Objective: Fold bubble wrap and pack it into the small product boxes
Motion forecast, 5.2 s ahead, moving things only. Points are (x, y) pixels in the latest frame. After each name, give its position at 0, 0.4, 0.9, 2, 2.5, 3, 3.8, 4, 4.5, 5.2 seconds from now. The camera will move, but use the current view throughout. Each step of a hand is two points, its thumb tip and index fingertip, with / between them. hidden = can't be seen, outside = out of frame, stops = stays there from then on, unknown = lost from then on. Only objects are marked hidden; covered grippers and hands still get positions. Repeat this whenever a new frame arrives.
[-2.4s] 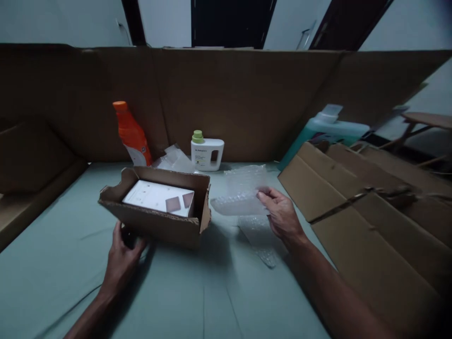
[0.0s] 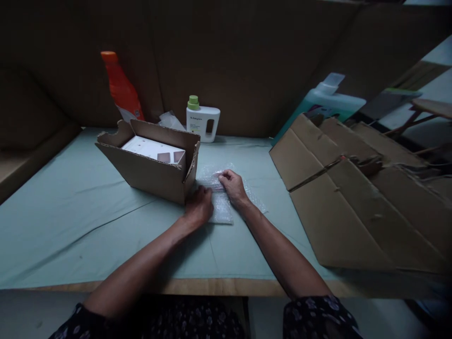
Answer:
long bubble wrap strip: (220, 201) (213, 215) (209, 223) (202, 238) (203, 230) (208, 211) (206, 208) (207, 214) (215, 214) (203, 243)
left hand: (207, 202)/(212, 196) (211, 256)/(212, 260) (203, 272)/(207, 276) (170, 285)/(194, 263) (182, 285)/(203, 257) (196, 239)/(199, 222) (197, 235)/(203, 222) (196, 247)/(203, 230) (199, 226)/(196, 210) (203, 246)/(206, 233)
right hand: (220, 177)/(220, 179) (225, 178)/(223, 174) (263, 192)/(259, 193) (214, 293)/(211, 277) (223, 263)/(211, 260) (222, 262)/(215, 249) (218, 247)/(209, 237) (219, 245)/(209, 237) (221, 235)/(217, 223) (227, 237)/(226, 221)

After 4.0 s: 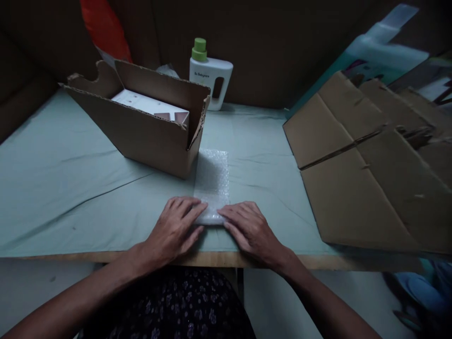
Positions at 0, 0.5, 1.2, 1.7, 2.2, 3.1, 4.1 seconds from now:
cardboard box with white product carton: (145, 119) (145, 119) (145, 119) (145, 119) (145, 119) (146, 116) (157, 121)
long bubble wrap strip: (213, 188) (221, 188) (209, 218) (192, 201) (203, 220) (231, 45) (190, 124)
left hand: (200, 222)/(207, 205) (204, 201)/(199, 184) (210, 222)/(212, 208) (198, 204)/(197, 190) (207, 239)/(209, 225) (153, 148)/(142, 97) (142, 119)/(158, 112)
right hand: (225, 220)/(214, 212) (227, 210)/(223, 198) (236, 213)/(235, 196) (198, 224)/(199, 203) (205, 226)/(204, 195) (233, 74)/(237, 56) (199, 118)/(188, 124)

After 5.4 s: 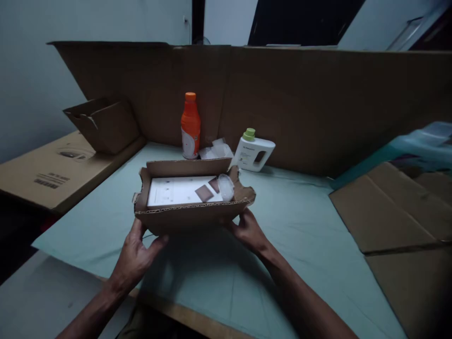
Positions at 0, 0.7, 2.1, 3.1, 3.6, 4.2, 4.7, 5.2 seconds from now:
cardboard box with white product carton: (191, 198) (128, 176) (69, 152) hidden hidden (141, 170) stops
cardboard box with red packets: outside outside outside outside outside (258, 224) (278, 207) (279, 192)
left hand: (166, 231)/(156, 209) (109, 212)/(103, 206) (62, 182)/(63, 182) (207, 223)/(207, 211) (208, 221)/(207, 208) (214, 245)/(215, 227) (223, 225)/(228, 219) (211, 180)/(208, 177)
right hand: (218, 218)/(218, 205) (154, 187)/(155, 171) (98, 172)/(96, 154) (327, 260)/(323, 243) outside (328, 287)/(330, 262) (289, 247)/(287, 243) (284, 229)/(284, 224)

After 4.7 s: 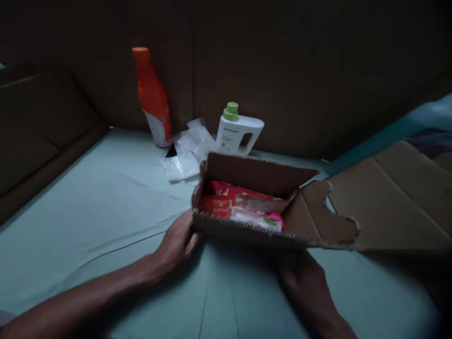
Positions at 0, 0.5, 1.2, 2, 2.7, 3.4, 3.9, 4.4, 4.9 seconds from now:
cardboard box with red packets: (261, 207) (264, 185) (253, 184) (251, 189) stops
square bubble wrap sheet: (180, 167) (184, 165) (218, 277) (223, 294) (206, 275) (206, 273) (210, 269) (209, 268) (209, 284)
left hand: (195, 231)/(202, 222) (183, 173)/(181, 168) (198, 338)/(203, 332) (185, 266)/(191, 258) (186, 289)/(197, 258) (156, 327)/(170, 261) (165, 271)/(173, 257) (169, 265)/(164, 252) (180, 243)/(190, 224)
right hand: (273, 252)/(272, 244) (269, 229)/(271, 221) (265, 234)/(270, 219) (264, 314)/(255, 288) (238, 292)/(229, 265) (247, 309)/(240, 304) (243, 305)/(243, 282) (249, 280)/(253, 263) (240, 315)/(235, 297)

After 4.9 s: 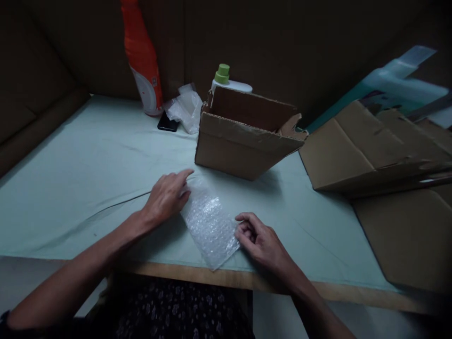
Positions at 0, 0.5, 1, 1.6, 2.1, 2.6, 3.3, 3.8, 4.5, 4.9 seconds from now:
square bubble wrap sheet: (210, 224) (205, 216) (202, 216) (204, 212) (204, 205) (207, 219) (217, 233) (385, 57) (244, 129) (275, 115)
left hand: (186, 191)/(194, 176) (179, 259)/(201, 243) (185, 256)/(198, 245) (192, 229)/(193, 230) (194, 212)/(197, 203) (195, 217)/(201, 203) (199, 236)/(213, 206) (221, 139)/(228, 142) (222, 131)/(231, 133) (213, 131)/(215, 96)
right hand: (237, 232)/(233, 223) (228, 240)/(217, 229) (230, 240)/(219, 231) (219, 233)/(214, 221) (212, 238)/(201, 222) (215, 218)/(209, 209) (220, 235)/(213, 218) (341, 117)/(342, 109) (246, 145)/(242, 146) (284, 117)/(277, 116)

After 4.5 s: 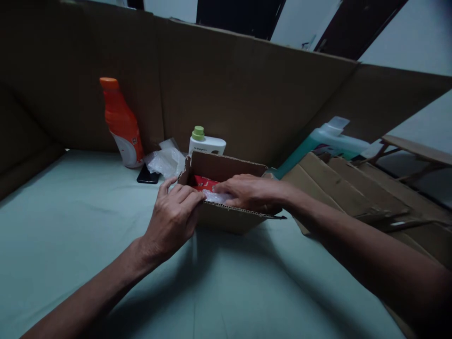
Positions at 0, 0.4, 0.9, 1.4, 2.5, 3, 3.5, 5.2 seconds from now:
cardboard box with red packets: (227, 195) (228, 195) (247, 197) (102, 235) (26, 140) (24, 144) stops
square bubble wrap sheet: (218, 197) (244, 201) (244, 201) (244, 201) hidden hidden hidden hidden
left hand: (196, 200)/(206, 200) (186, 201)/(183, 174) (216, 221)/(198, 183) (66, 304)/(36, 271) unknown
right hand: (223, 202)/(220, 203) (254, 182)/(247, 179) (264, 223)/(261, 221) (158, 231)/(160, 223) (67, 179)/(71, 161) (57, 215)/(63, 203) (249, 213)/(250, 195) unknown

